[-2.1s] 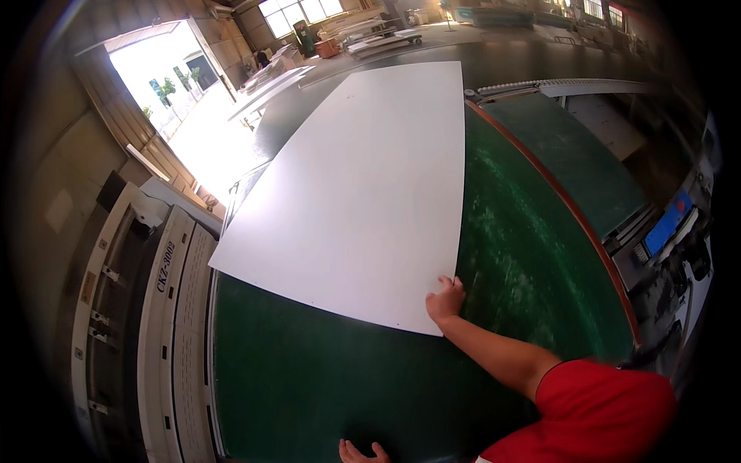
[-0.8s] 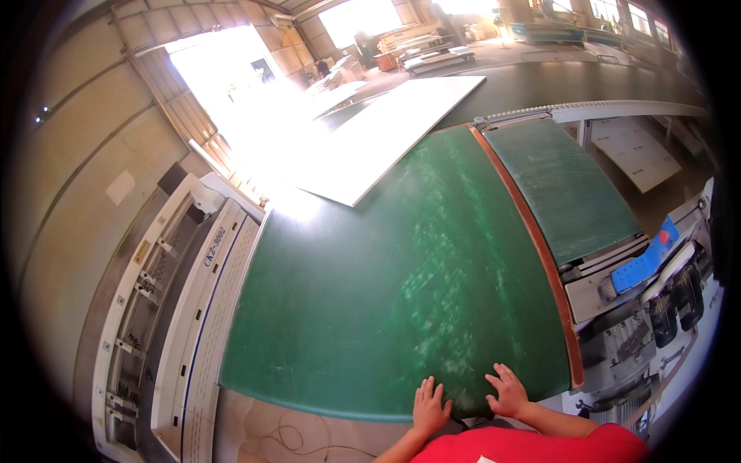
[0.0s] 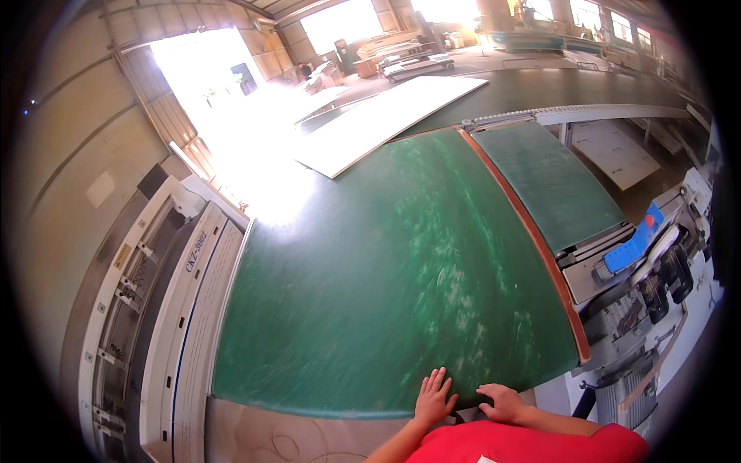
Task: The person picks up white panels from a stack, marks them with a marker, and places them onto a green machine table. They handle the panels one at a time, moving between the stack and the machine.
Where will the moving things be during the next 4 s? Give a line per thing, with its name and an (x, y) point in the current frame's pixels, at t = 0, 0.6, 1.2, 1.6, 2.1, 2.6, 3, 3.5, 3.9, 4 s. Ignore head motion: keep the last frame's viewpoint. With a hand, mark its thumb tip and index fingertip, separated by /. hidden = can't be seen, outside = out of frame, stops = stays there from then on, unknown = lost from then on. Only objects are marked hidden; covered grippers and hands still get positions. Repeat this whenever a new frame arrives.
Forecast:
left hand: (455, 395)/(449, 378) (404, 399)/(400, 386) (399, 397)/(395, 384) (399, 397)/(395, 384) (404, 396)/(400, 384) stops
right hand: (480, 407)/(479, 391) (433, 427)/(434, 413) (431, 429)/(433, 415) (431, 427)/(432, 412) (432, 425)/(432, 410) (431, 423)/(432, 409) (429, 422)/(430, 409) stops

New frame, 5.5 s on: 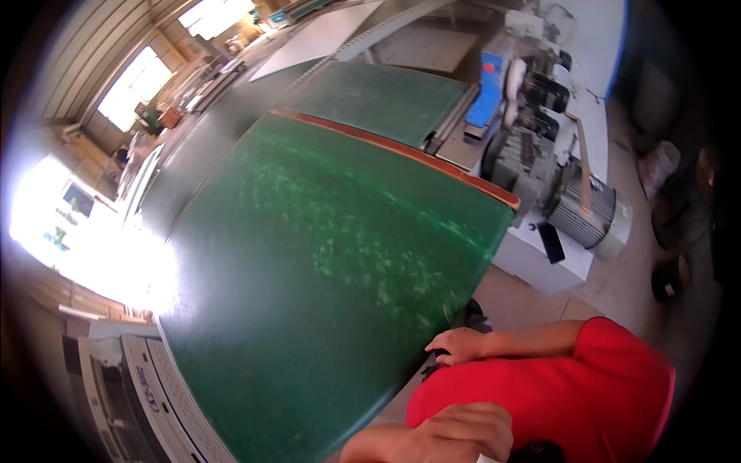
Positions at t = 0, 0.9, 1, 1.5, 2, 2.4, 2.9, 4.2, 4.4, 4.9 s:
left hand: outside (435, 404)/(430, 406) (440, 410)/(434, 413) (453, 401)/(448, 405) (473, 360)/(467, 362) (572, 280)/(563, 264) (578, 289)/(564, 270) (573, 276)/(568, 262) (570, 280)/(568, 263) (531, 278)/(526, 271)
right hand: (441, 360)/(430, 348) (544, 266)/(560, 255) (543, 262)/(559, 250) (541, 257)/(556, 249) (541, 279)/(555, 266) (509, 297)/(512, 292) (504, 301)/(506, 300) (505, 294)/(504, 293) (507, 296)/(507, 295) (504, 285)/(506, 285)

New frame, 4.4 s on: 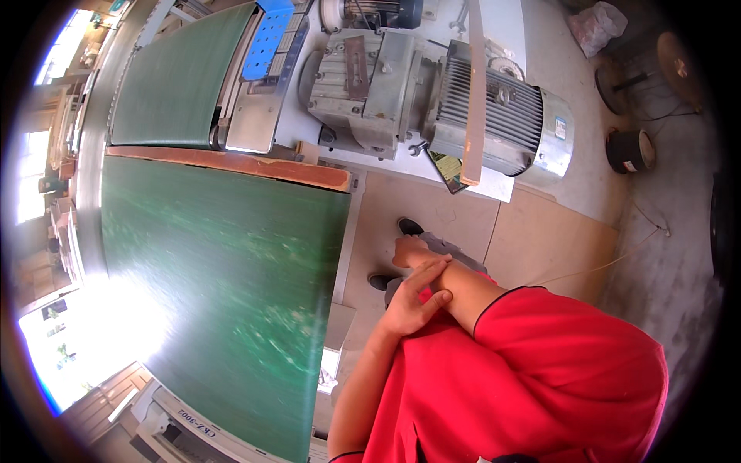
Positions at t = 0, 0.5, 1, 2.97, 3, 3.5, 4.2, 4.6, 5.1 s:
left hand: (447, 295)/(447, 262) (396, 280)/(391, 266) (402, 284)/(383, 263) (322, 364)/(311, 353) (322, 364)/(311, 353) (330, 361)/(321, 349) stops
right hand: (399, 257)/(402, 249) (394, 240)/(400, 233) (388, 237)/(395, 229) (322, 335)/(321, 326) (321, 335)/(320, 326) (323, 340)/(322, 329) (326, 348)/(324, 337) stops

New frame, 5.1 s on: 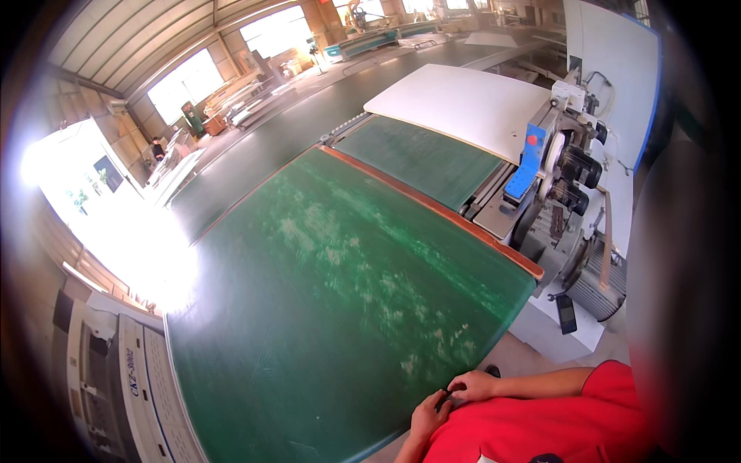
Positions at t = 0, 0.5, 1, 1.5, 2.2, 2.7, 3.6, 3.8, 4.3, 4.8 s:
wide white panel with a small label: (463, 103) (463, 103) (463, 103) (463, 103) (463, 103) (439, 131) (406, 161) (396, 173) (335, 251) (304, 309)
left hand: (449, 401)/(443, 391) (447, 403)/(441, 393) (449, 387)/(441, 379) (467, 334)/(460, 329) (465, 311)/(448, 306) (425, 339)/(398, 343) (344, 399)/(332, 415) (332, 416)/(323, 430) (303, 447)/(295, 459) outside
right hand: (453, 396)/(450, 389) (449, 399)/(445, 393) (452, 386)/(445, 382) (465, 329)/(458, 329) (455, 258)/(450, 259) (445, 185)/(441, 181) (496, 149)/(500, 144) (491, 153)/(495, 149) (473, 166)/(481, 164) (455, 186)/(464, 185)

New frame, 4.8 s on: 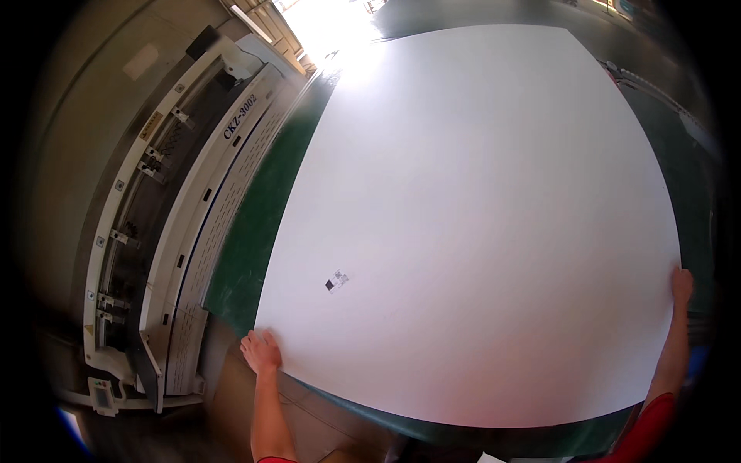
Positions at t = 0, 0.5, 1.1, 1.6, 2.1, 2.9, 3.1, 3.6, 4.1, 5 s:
wide white panel with a small label: (475, 214) (449, 177) (466, 132) (451, 82) (441, 54) (448, 8) stops
left hand: (261, 335)/(249, 336) (274, 332)/(257, 321) (346, 412)/(326, 385) (314, 398)/(293, 377) (286, 387)/(265, 369) (230, 390)/(223, 378) (202, 364)/(200, 352) (178, 299)/(180, 290) (184, 241)/(188, 234) (243, 147)/(248, 145)
right hand: (685, 261)/(687, 271) (645, 313)/(657, 308) (644, 269)/(649, 264) (618, 216)/(622, 210) (523, 150)/(537, 144) (265, 296)/(264, 274) (214, 302)/(214, 284) (172, 270)/(174, 259) (177, 225)/(182, 215) (256, 113)/(264, 108)

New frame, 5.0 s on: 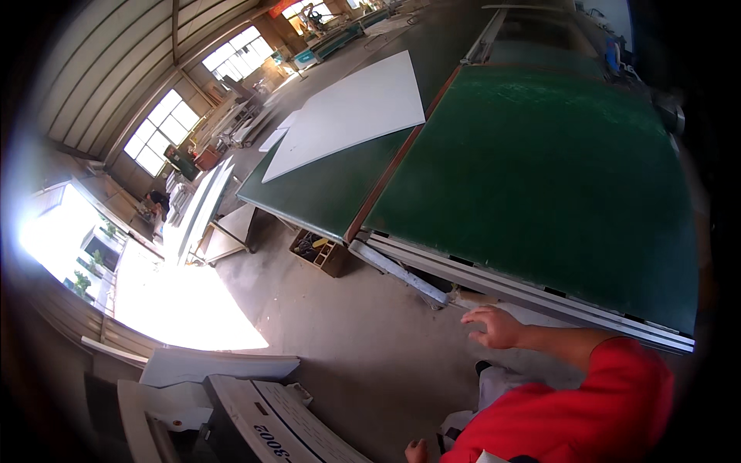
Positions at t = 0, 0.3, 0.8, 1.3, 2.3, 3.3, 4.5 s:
left hand: (424, 437)/(413, 433) (386, 391)/(381, 388) (327, 324)/(325, 325) (429, 387)/(429, 377) (651, 418)/(657, 409) unknown
right hand: (474, 338)/(467, 323) (415, 315)/(413, 302) (388, 351)/(397, 338) (459, 452)/(473, 443) unknown

